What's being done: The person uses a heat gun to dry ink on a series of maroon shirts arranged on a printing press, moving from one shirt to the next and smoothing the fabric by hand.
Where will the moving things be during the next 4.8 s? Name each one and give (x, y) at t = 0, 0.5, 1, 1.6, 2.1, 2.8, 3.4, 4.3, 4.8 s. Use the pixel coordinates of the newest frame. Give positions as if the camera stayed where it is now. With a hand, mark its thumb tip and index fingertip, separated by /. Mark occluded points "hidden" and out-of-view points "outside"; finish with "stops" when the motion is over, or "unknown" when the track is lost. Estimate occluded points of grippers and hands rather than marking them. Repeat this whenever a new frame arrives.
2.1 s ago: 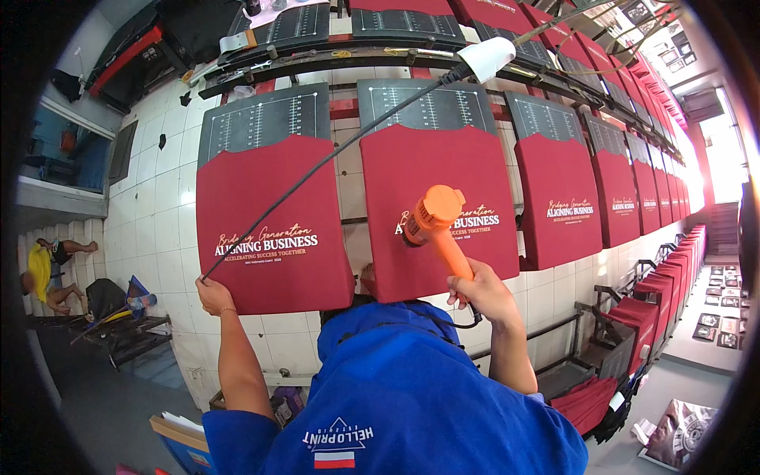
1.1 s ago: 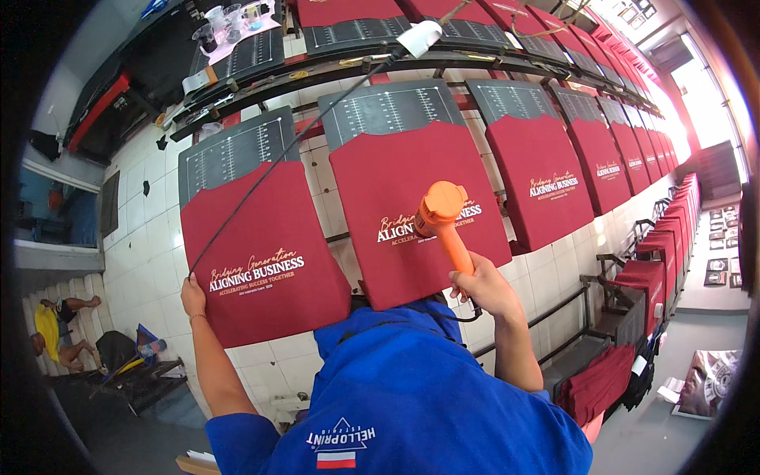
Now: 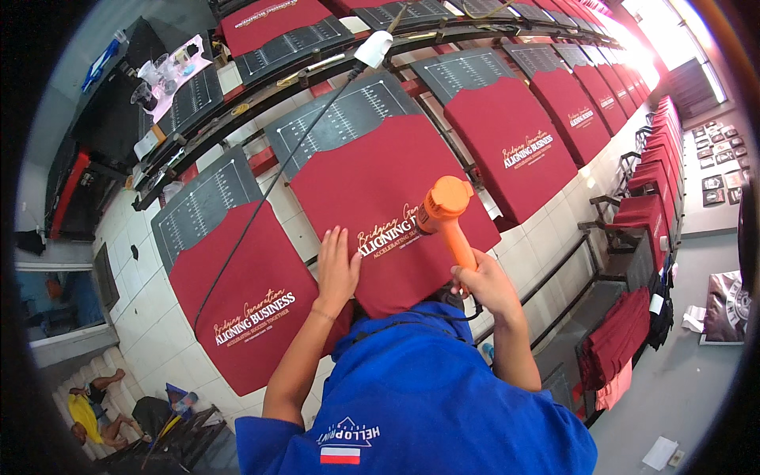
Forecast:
orange heat gun: (445, 213) (462, 212) (475, 204) (483, 198) (486, 199) (434, 225) (276, 301) (271, 296) (263, 299)
black power cord with white plug: (267, 194) (267, 194) (267, 194) (267, 194) (267, 194) (262, 194) (201, 181) (206, 192) (203, 197)
left hand: (356, 253)/(343, 232) (392, 253)/(378, 225) (398, 237)/(382, 209) unknown
right hand: (451, 271)/(450, 261) (461, 266)/(459, 259) (470, 258)/(469, 251) (475, 247)/(474, 244) (481, 247)/(479, 244) (436, 282)/(433, 271) (289, 351)/(293, 344) (286, 348)/(290, 336) (282, 351)/(287, 340)

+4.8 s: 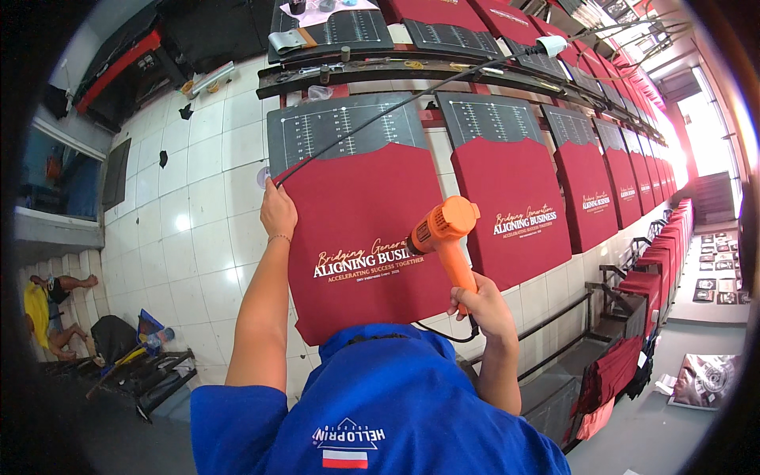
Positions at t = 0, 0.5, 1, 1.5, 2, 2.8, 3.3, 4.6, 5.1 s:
orange heat gun: (445, 234) (443, 225) (430, 236) (425, 241) (413, 241) (397, 235) (387, 240) (364, 245) (356, 252)
left hand: (280, 186)/(269, 179) (281, 186)/(268, 178) (281, 186)/(270, 178) (287, 186)/(277, 182) (285, 185)/(273, 179) (288, 186)/(277, 182) (288, 186)/(276, 182) (289, 185)/(277, 180) (292, 181)/(286, 191)
right hand: (451, 290)/(449, 282) (450, 279)/(448, 274) (433, 293)/(432, 285) (415, 297)/(416, 293) (405, 300)/(406, 295) (399, 294)/(399, 287) (392, 301)/(394, 293) (373, 306)/(374, 297) (370, 314)/(370, 305)

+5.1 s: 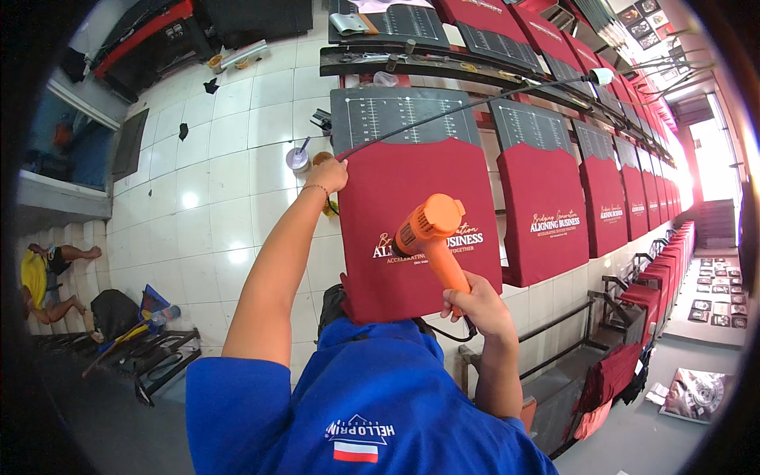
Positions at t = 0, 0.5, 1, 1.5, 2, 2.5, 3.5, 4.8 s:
orange heat gun: (431, 233) (428, 226) (411, 232) (404, 233) (408, 225) (414, 220) (421, 252) (464, 251)
black power cord with white plug: (445, 114) (445, 111) (442, 109) (449, 111) (448, 111) (448, 111) (448, 110) (481, 158)
left hand: (346, 161)/(335, 171) (338, 161)/(332, 169) (337, 163)/(330, 172) (341, 162)/(335, 172) (343, 161)/(337, 171) (345, 162)/(338, 171) (343, 160)/(335, 167) (368, 203)/(361, 180)
right hand: (443, 292)/(440, 284) (437, 284)/(433, 276) (425, 289)/(423, 280) (418, 295)/(415, 286) (415, 286)/(415, 278) (418, 280)/(416, 274) (431, 310)/(429, 299) (461, 307)/(459, 296)

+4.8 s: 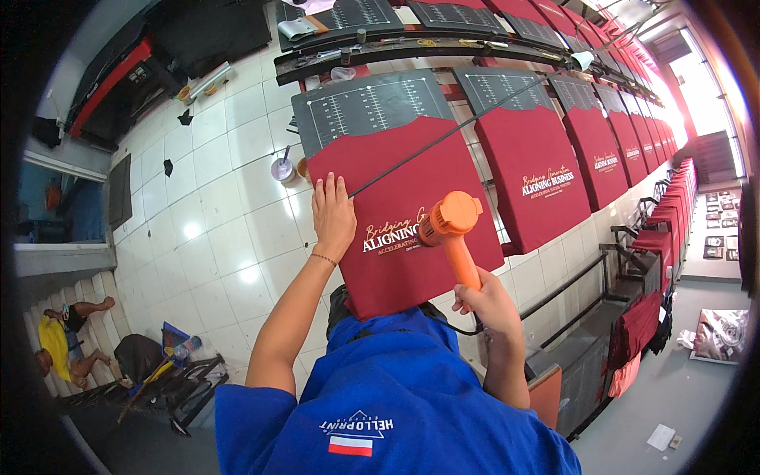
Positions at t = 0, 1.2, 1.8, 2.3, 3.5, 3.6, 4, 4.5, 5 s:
orange heat gun: (451, 229) (488, 220) (501, 216) (499, 215) (577, 249) (602, 257) (637, 279) (644, 261) (660, 224)
black power cord with white plug: (451, 131) (431, 140) (431, 140) (431, 140) (531, 182) (567, 192) (572, 166) (577, 133) (560, 112)
left hand: (350, 199)/(339, 178) (403, 218)/(390, 191) (386, 255)/(370, 227) (383, 288)/(370, 257) (405, 337)/(401, 322) (457, 333)/(461, 306) (503, 233)/(497, 236) (543, 164)/(537, 162) (519, 144)/(513, 132)
right hand: (458, 287)/(455, 276) (484, 271)/(481, 267) (495, 264)/(491, 261) (492, 266)/(489, 261) (558, 274)/(550, 270) (582, 274)/(577, 273) (624, 290)/(621, 289) (637, 274)/(633, 272) (655, 235)/(652, 233)

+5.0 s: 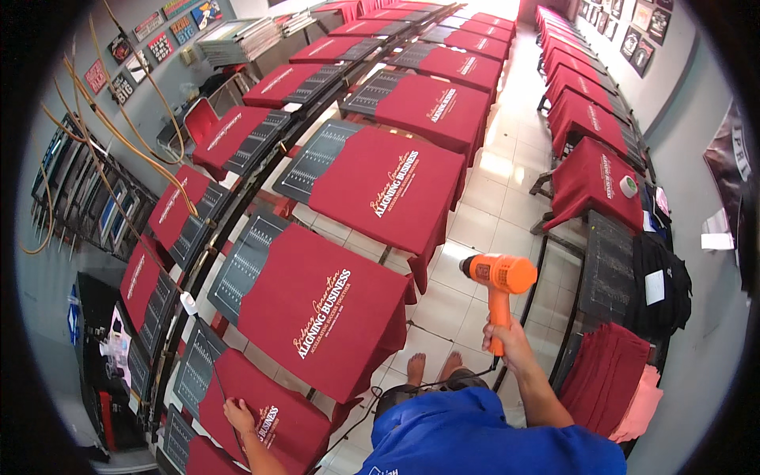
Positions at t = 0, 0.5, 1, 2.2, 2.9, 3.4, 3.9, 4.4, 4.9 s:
orange heat gun: (499, 280) (479, 256) (502, 230) (598, 93) (605, 88) stops
black power cord with white plug: (215, 368) (221, 378) (398, 359) outside (516, 52) (534, 67) (534, 55) (542, 62) (541, 60)
left hand: (240, 402)/(230, 398) (233, 418)/(234, 421) (336, 404)/(328, 400) (557, 11)/(553, 12) (494, 7)/(496, 10) (530, 54)/(530, 57) (542, 64)/(543, 68) (557, 74)/(555, 83) (557, 75)/(554, 83)
right hand: (489, 328)/(489, 320) (484, 302)/(483, 295) (501, 273)/(498, 263) (594, 100)/(595, 101) (601, 86)/(600, 92) stops

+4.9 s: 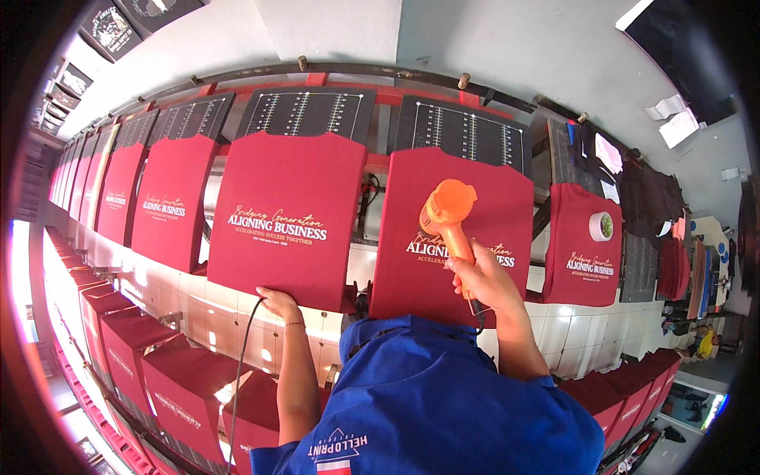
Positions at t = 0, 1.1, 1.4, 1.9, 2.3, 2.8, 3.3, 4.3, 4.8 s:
orange heat gun: (449, 215) (463, 225) (461, 236) (482, 229) (480, 240) (504, 227) (501, 236) (516, 240) (532, 244)
black power cord with white plug: (245, 342) (247, 338) (243, 336) (247, 335) (244, 336) (251, 343) (308, 352) hidden hidden
left hand: (256, 287)/(270, 285) (255, 287)/(268, 285) (255, 286)/(269, 284) (254, 285)/(270, 286) (253, 285)/(266, 288) (251, 323)/(265, 315) (286, 333)/(292, 346) (421, 267)/(421, 236) (425, 272)/(428, 241)
right hand: (451, 262)/(450, 256) (465, 271)/(463, 263) (464, 283)/(464, 278) (478, 273)/(477, 264) (478, 285)/(477, 279) (498, 270)/(496, 262) (494, 279)/(493, 276) (499, 277)/(499, 269) (511, 275)/(511, 268)

